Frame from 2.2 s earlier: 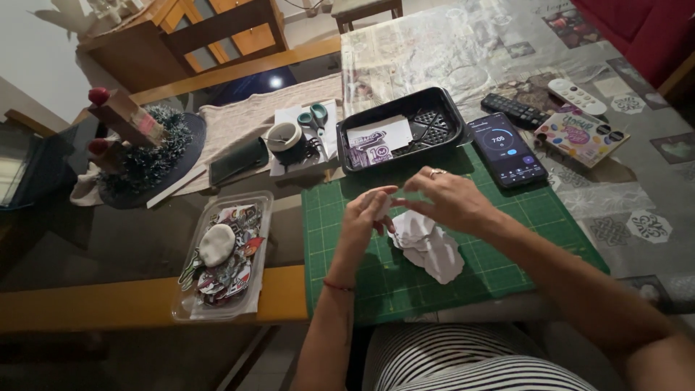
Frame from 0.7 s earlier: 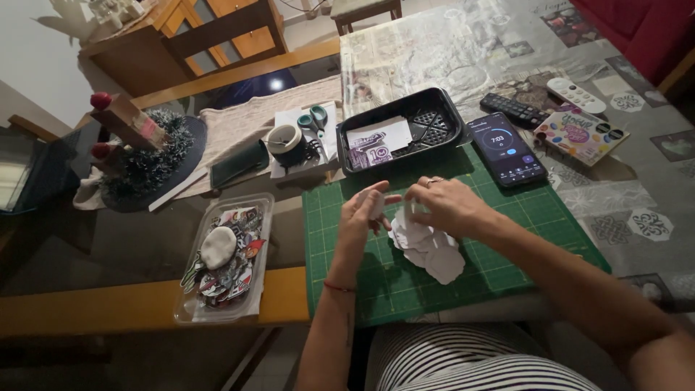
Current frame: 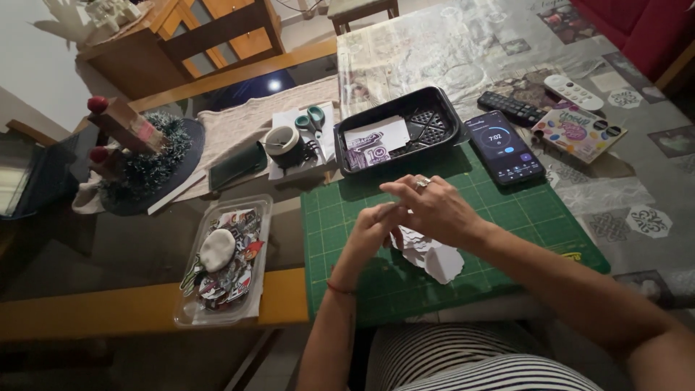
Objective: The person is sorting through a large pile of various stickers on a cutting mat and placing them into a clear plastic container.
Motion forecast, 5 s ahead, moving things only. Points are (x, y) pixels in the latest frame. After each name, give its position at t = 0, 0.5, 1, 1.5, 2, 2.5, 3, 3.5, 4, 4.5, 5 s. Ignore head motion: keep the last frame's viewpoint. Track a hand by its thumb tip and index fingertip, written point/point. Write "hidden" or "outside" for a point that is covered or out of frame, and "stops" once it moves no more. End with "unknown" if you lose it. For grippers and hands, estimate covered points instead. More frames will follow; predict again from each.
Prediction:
pile of white-backed purple stickers: (430, 254) (430, 254) (430, 254) (430, 254) (430, 254) (430, 254) (430, 254) (430, 254) (430, 254) (430, 254) (416, 243)
small bunch of white-backed stickers: (380, 208) (385, 210) (379, 207) (384, 211) (388, 214) (372, 206) (395, 199) (417, 193) (412, 218) hidden hidden
left hand: (401, 211)/(408, 220) (383, 198)/(398, 193) (376, 194)/(389, 186) (396, 211)/(410, 207) (391, 201)/(407, 196) (361, 188)/(387, 188) (387, 201)/(406, 182) (375, 194)/(384, 189) (392, 204)/(390, 198) (403, 217)/(396, 202) (410, 216)/(387, 211)
right hand: (395, 218)/(384, 188) (418, 172)/(418, 166) (407, 196)/(403, 181) (394, 214)/(393, 194) (410, 188)/(411, 184) (413, 211)/(409, 200) (390, 217)/(389, 211) (424, 191)/(425, 187) (413, 228)/(416, 203) (415, 233)/(411, 208) (450, 281)/(418, 213)

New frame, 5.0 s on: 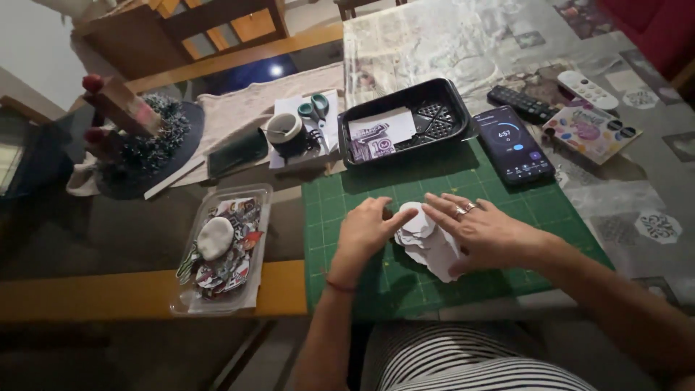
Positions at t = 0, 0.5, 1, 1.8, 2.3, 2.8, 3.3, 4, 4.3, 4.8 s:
pile of white-backed purple stickers: (426, 238) (424, 229) (423, 231) (425, 228) (431, 226) (433, 221) (439, 215) stops
left hand: (416, 210)/(391, 203) (417, 221)/(400, 213) (417, 227)/(403, 214) (425, 233)/(415, 202) (427, 234)/(421, 200) (427, 233)/(425, 202) (433, 226)/(435, 202) (430, 228)/(429, 192) (432, 232)/(424, 186) (433, 240)/(430, 183)
right hand: (453, 276)/(424, 207) (438, 264)/(426, 200) (427, 253)/(419, 202) (424, 253)/(420, 193) (425, 253)/(421, 188) (425, 245)/(426, 182) (431, 229)/(424, 189) (440, 224)/(430, 187) (441, 221)/(431, 196) (427, 228)/(417, 203)

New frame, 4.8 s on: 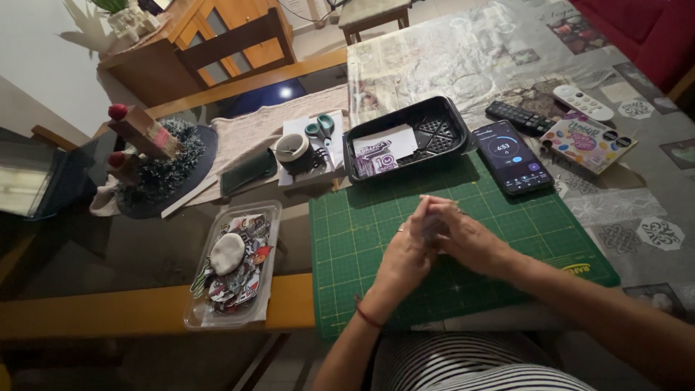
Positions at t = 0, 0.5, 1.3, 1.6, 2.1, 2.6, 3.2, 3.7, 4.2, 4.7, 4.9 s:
pile of white-backed purple stickers: (433, 226) (439, 221) (390, 226) (412, 239) (416, 242) (416, 245) (416, 245) (413, 242) (411, 245) (407, 241) (403, 241)
left hand: (433, 251)/(428, 196) (439, 243)/(429, 201) (389, 244)/(382, 200) (405, 262)/(409, 224) (404, 262)/(413, 230) (406, 261)/(414, 233) (407, 260)/(415, 236) (406, 261)/(413, 234) (408, 261)/(409, 238) (405, 261)/(397, 220) (407, 257)/(401, 224)
right hand: (427, 239)/(416, 215) (431, 236)/(424, 196) (435, 233)/(424, 208) (428, 251)/(420, 221) (425, 252)/(421, 222) (425, 247)/(421, 227) (425, 240)/(415, 234) (414, 228)/(410, 222) (417, 234)/(409, 232) (414, 236)/(404, 235) (413, 246)/(400, 237)

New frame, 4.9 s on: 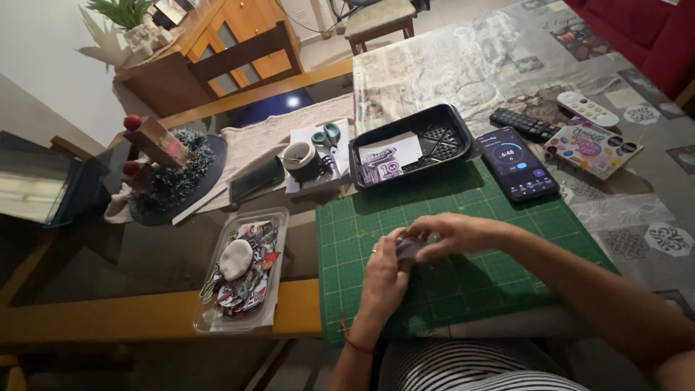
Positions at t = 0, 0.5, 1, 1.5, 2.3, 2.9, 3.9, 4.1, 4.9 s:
pile of white-backed purple stickers: (408, 248) (407, 221) (410, 219) (410, 222) (410, 221) (409, 226) (407, 221) (409, 225) (401, 226)
left hand: (413, 264)/(407, 231) (407, 243)/(390, 207) (414, 250)/(399, 197) (411, 253)/(399, 205) (409, 241)/(397, 202) (410, 241)/(393, 206) (410, 241)/(390, 205) (408, 237)/(404, 211) (404, 241)/(385, 204)
right hand: (418, 253)/(406, 244) (417, 230)/(409, 214) (418, 241)/(398, 206) (409, 240)/(396, 209) (412, 237)/(406, 216) (417, 235)/(407, 217) (411, 228)/(403, 216) (415, 235)/(404, 216) (416, 243)/(392, 205)

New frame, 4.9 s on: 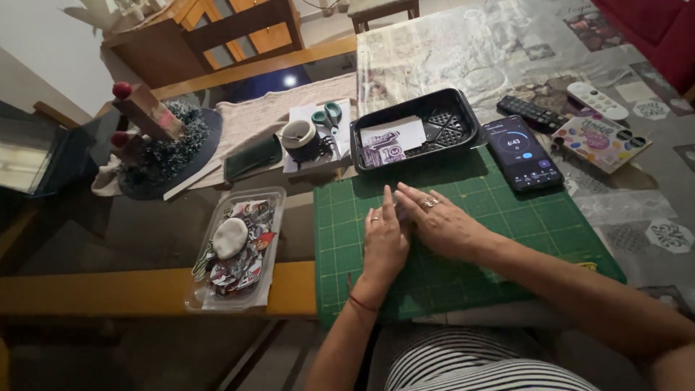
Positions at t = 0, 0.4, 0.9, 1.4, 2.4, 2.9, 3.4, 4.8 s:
pile of white-backed purple stickers: (403, 212) (405, 213) (423, 216) (420, 222) (425, 226) (419, 222) (413, 232) (429, 229)
left hand: (405, 227)/(388, 188) (407, 228)/(393, 191) (434, 231)/(416, 191) (433, 227)/(415, 194) (442, 237)/(419, 196) (427, 270)/(387, 213) (423, 267)/(391, 211) (423, 247)/(419, 224)
right hand: (416, 229)/(395, 189) (416, 221)/(398, 197) (414, 216)/(407, 191) (411, 212)/(401, 198) (410, 199)/(399, 199) (411, 237)/(415, 215) (417, 250)/(409, 210) (436, 218)/(436, 218)

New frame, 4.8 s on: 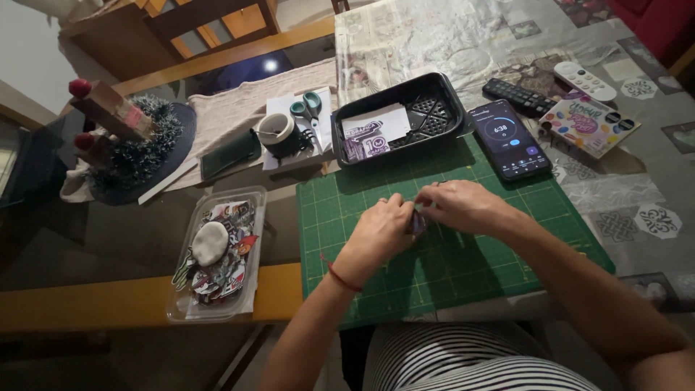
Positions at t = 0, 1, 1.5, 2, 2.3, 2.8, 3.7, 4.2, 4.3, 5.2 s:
left hand: (411, 240)/(407, 216) (427, 216)/(407, 211) (429, 216)/(409, 212) (425, 242)/(403, 199) (410, 249)/(407, 208) (406, 250)/(408, 213) (405, 233)/(411, 218) (391, 247)/(402, 208) (388, 247)/(402, 210) (423, 282)/(400, 234)
right hand: (424, 211)/(424, 210) (424, 206)/(425, 202) (424, 205)/(425, 202) (420, 247)/(402, 184) (432, 213)/(404, 189) (434, 213)/(410, 186) (437, 214)/(412, 188) (435, 217)/(405, 191) (435, 217)/(405, 193) (404, 239)/(410, 217)

